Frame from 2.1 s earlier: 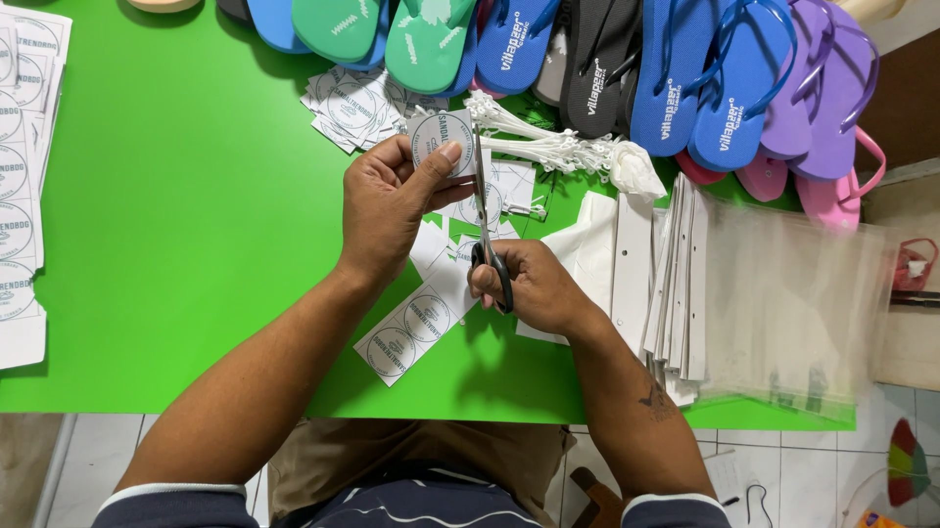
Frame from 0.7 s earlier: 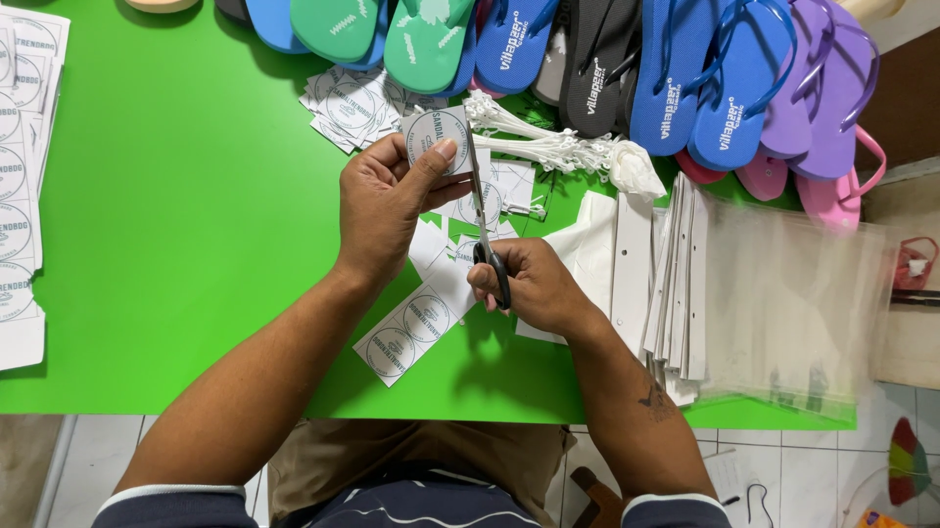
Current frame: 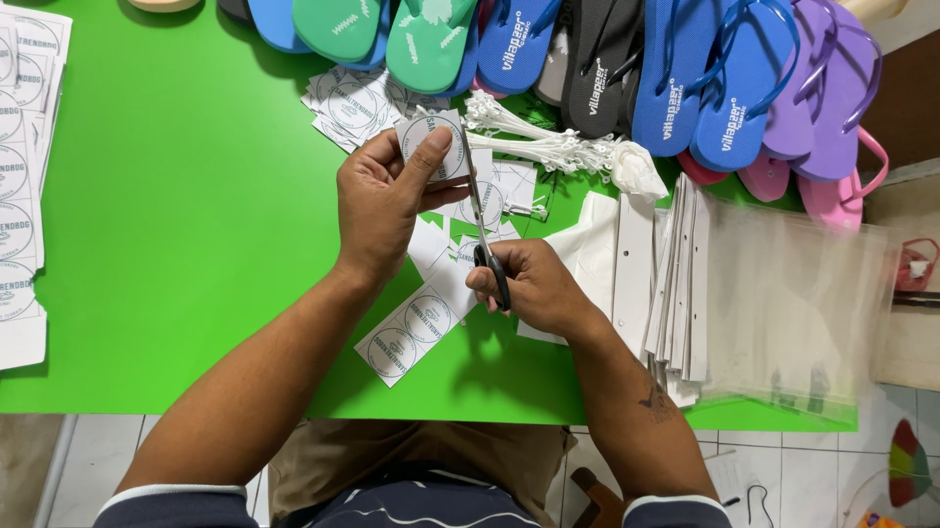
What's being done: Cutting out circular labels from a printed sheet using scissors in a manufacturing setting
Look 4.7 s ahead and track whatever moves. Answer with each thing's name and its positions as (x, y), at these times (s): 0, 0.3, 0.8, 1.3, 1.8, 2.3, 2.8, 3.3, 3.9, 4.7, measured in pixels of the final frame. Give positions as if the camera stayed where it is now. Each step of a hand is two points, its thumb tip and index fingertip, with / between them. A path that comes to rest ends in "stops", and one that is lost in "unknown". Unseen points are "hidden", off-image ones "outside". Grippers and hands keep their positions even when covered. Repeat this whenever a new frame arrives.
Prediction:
black-handled scissors: (479, 219) (476, 219) (476, 218) (476, 217) (479, 217) (486, 214) (526, 187) stops
square paper label with round logo: (432, 147) (429, 151) (432, 155) (432, 155) (436, 157) (441, 160) (423, 145) (417, 147) (420, 151) (331, 76)
left hand: (445, 135)/(440, 149) (444, 133)/(436, 152) (443, 143)/(438, 160) (444, 143)/(439, 160) (448, 147)/(443, 160) (455, 149)/(450, 163) (442, 140)/(432, 141) (333, 109)/(424, 109) (397, 123)/(425, 114) (323, 64)/(310, 54)
right hand: (463, 269)/(480, 295) (460, 271)/(480, 297) (461, 271)/(476, 295) (460, 269)/(477, 295) (462, 268)/(477, 294) (468, 258)/(478, 286) (499, 225)/(491, 262) (504, 227)/(493, 261) (500, 224)/(492, 261) (498, 234)/(491, 265)

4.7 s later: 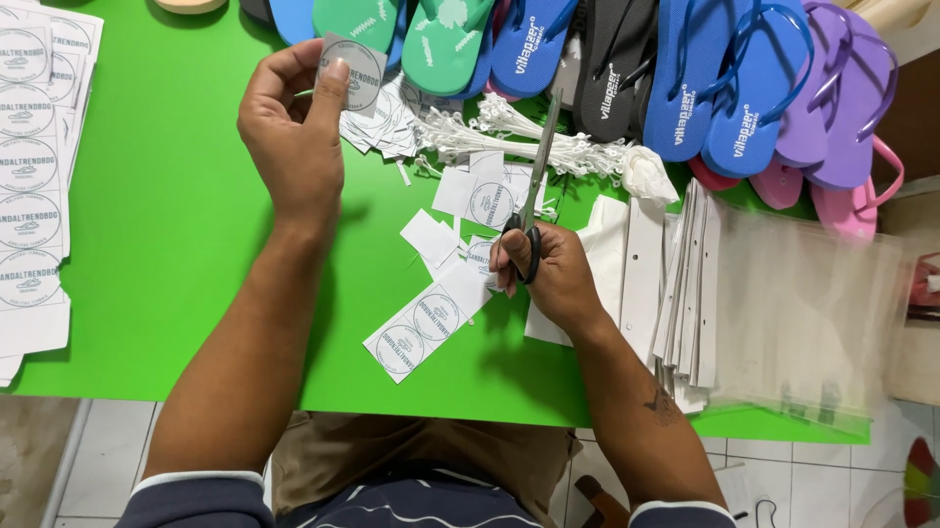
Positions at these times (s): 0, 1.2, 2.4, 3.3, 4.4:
black-handled scissors: (535, 185) (651, 174) (672, 183) (652, 205) (521, 203)
square paper label with round logo: (350, 75) (375, 111) stops
rectangular paper label with round logo: (491, 197) (491, 197) (507, 189) (505, 188) (455, 145)
left hand: (342, 64)/(330, 54) (464, 209)/(459, 164) (504, 171)/(492, 154) (527, 205)/(510, 210) (483, 156)/(475, 149)
right hand: (508, 233)/(501, 264) (635, 185)/(579, 210) (627, 182)/(586, 187) (544, 202)/(576, 190) (500, 242)/(484, 266)

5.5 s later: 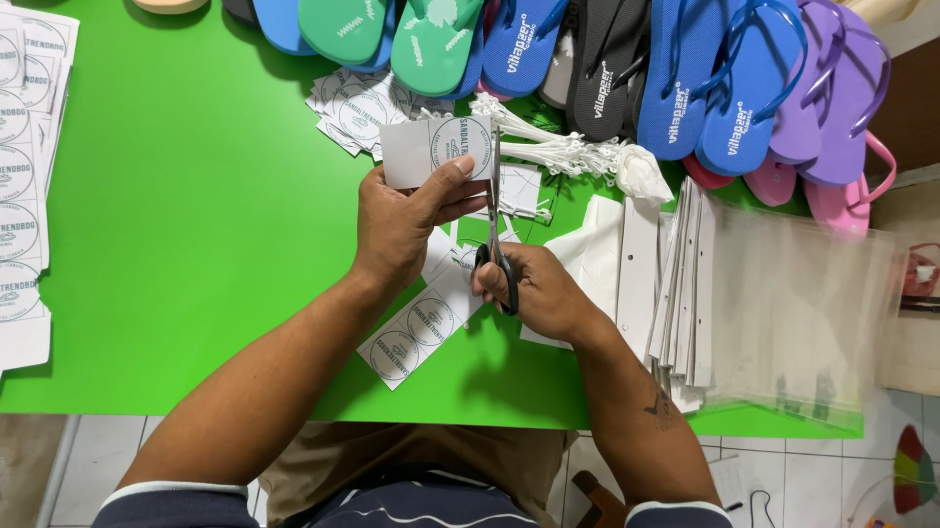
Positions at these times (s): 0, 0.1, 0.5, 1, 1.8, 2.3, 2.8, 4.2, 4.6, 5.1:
black-handled scissors: (493, 220) (494, 220) (493, 219) (493, 218) (491, 217) (491, 217) (493, 216) (545, 187) (609, 181) (617, 184)
rectangular paper label with round logo: (442, 151) (442, 151) (442, 152) (441, 150) (437, 149) (435, 148) (441, 152) (448, 154) (491, 193) (498, 206)
left hand: (475, 157)/(464, 159) (475, 157)/(464, 159) (475, 159)/(465, 159) (473, 157)/(463, 158) (469, 155)/(462, 156) (470, 156)/(462, 157) (476, 161)/(466, 160) (480, 167)/(468, 162) (505, 216)/(487, 222) (493, 203)/(484, 203)
right hand: (476, 258)/(474, 290) (476, 258)/(473, 290) (477, 258)/(476, 290) (473, 259)/(477, 291) (471, 259)/(480, 290) (468, 261)/(479, 292) (472, 256)/(480, 288) (512, 221)/(498, 258) (543, 208)/(547, 204) (522, 218)/(564, 195)

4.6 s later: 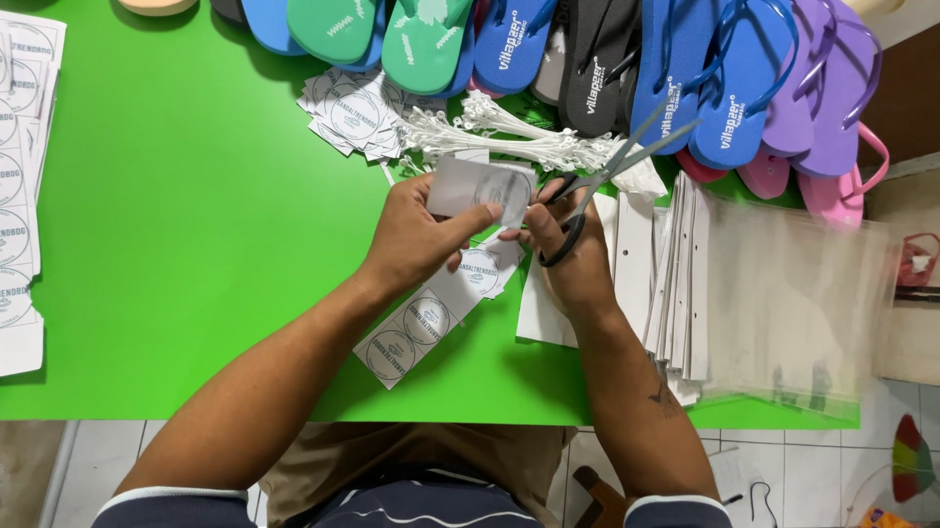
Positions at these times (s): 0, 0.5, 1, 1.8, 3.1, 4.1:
black-handled scissors: (602, 176) (610, 180) (615, 189) (495, 222) stops
rectangular paper label with round logo: (485, 191) (492, 203) (498, 175) (468, 144) (474, 155) (473, 155)
left hand: (498, 213)/(481, 219) (487, 200)/(478, 201) (487, 180)/(473, 191) (453, 152)/(444, 173) (465, 162)/(454, 180) (464, 163)/(453, 180)
right hand: (536, 204)/(542, 200) (516, 215)/(558, 191) (544, 204)/(541, 195) (467, 274)/(479, 287) (473, 271)/(493, 295) (471, 269)/(492, 294)

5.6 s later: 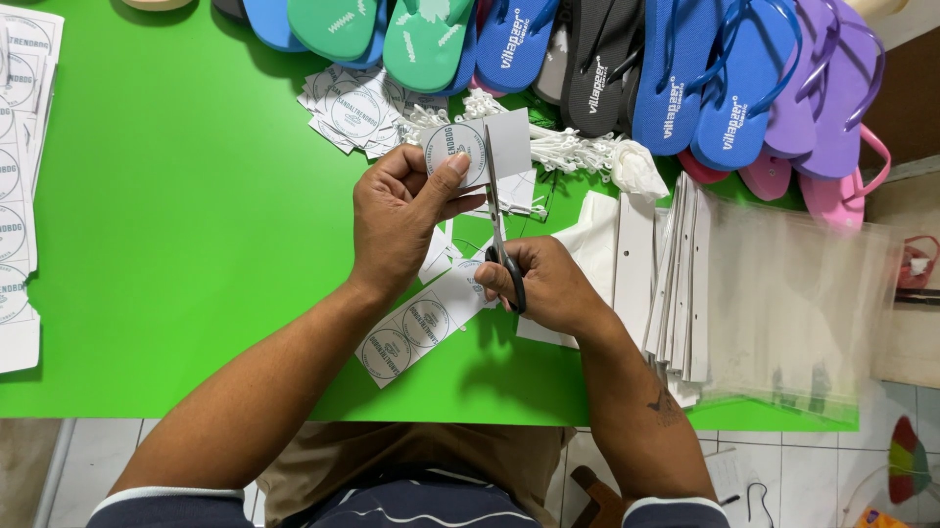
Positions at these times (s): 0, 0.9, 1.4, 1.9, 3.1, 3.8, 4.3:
black-handled scissors: (496, 220) (487, 222) (488, 222) (486, 222) (487, 222) (574, 181) (629, 188)
rectangular paper label with round logo: (467, 153) (453, 161) (451, 161) (448, 162) (447, 174) (456, 176) (506, 193)
left hand: (460, 157)/(447, 179) (454, 150)/(448, 168) (453, 149)/(447, 167) (451, 147)/(446, 161) (459, 156)/(454, 169) (485, 189)/(471, 172) (485, 183)/(479, 162)
right hand: (471, 261)/(486, 293) (464, 273)/(485, 299) (462, 272)/(485, 299) (460, 274)/(485, 299) (460, 272)/(486, 297) (523, 203)/(515, 224) (532, 197)/(570, 186)

